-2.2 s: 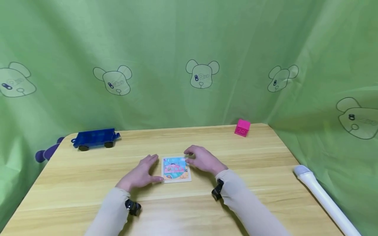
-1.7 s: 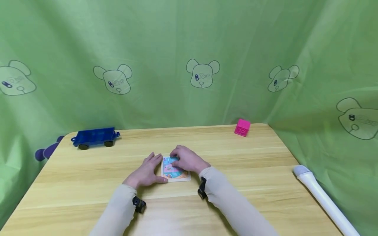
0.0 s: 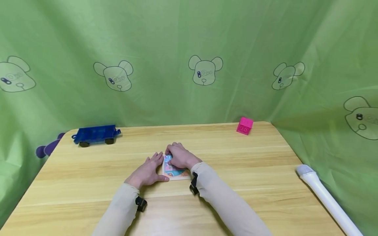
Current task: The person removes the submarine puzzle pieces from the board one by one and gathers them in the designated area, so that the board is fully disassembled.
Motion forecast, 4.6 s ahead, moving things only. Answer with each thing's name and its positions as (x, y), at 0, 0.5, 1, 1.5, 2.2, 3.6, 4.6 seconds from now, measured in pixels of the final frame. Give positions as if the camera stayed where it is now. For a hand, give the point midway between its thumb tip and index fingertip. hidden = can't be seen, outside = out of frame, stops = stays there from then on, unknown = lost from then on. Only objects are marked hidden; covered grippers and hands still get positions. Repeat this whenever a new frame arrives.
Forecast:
light blue corner puzzle piece: (168, 158) (168, 158) (169, 159) (171, 157) (175, 157) (202, 150) (203, 150)
right hand: (177, 158) (177, 158) (178, 154) (181, 151) (186, 150) (211, 145) (183, 157)

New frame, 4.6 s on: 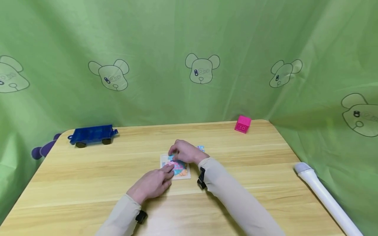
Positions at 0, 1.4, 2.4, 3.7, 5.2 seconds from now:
blue edge puzzle piece: (172, 158) (172, 156) (173, 158) (220, 147) hidden
right hand: (180, 157) (179, 156) (182, 153) (229, 143) (216, 144)

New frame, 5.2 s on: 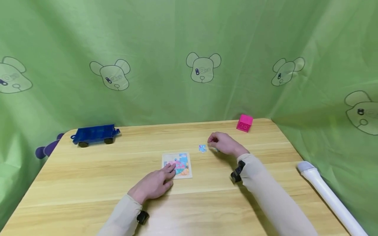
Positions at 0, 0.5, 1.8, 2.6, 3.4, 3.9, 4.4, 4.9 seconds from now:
light blue corner puzzle piece: (184, 157) (184, 157) (182, 156) (189, 155) (226, 147) (242, 148) stops
right hand: (217, 143) (195, 152) (189, 156) (197, 150) (235, 143) (250, 143) (250, 146) (248, 141)

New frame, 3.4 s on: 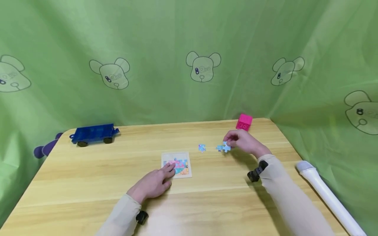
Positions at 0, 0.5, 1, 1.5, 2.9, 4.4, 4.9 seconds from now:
light blue corner puzzle piece: (226, 147) (241, 147) stops
left hand: (183, 174) (183, 174) (183, 174) (183, 174) (184, 173) (177, 179) (177, 180)
right hand: (235, 142) (249, 143) (250, 145) (247, 141) (184, 159) (179, 163) (178, 161)

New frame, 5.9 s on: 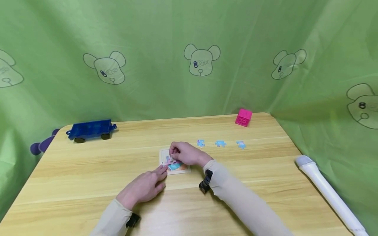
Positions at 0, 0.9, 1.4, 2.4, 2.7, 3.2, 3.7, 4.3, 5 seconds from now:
pink and blue edge puzzle piece: (171, 159) (203, 157) (202, 156) hidden hidden (203, 155) stops
right hand: (181, 155) (214, 153) (213, 152) (186, 155) (182, 156) (181, 157) (181, 157) (182, 156) (182, 152)

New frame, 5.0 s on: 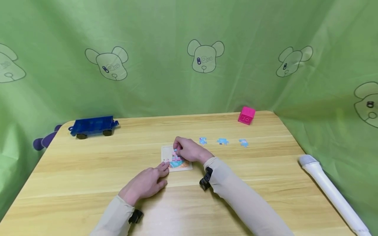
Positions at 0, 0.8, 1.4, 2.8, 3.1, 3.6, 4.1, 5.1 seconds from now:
pink center puzzle piece: (177, 155) (189, 154) (217, 155) (226, 155) stops
right hand: (185, 150) (197, 149) (226, 149) (229, 146) (214, 149) (194, 156) (190, 157) (190, 155)

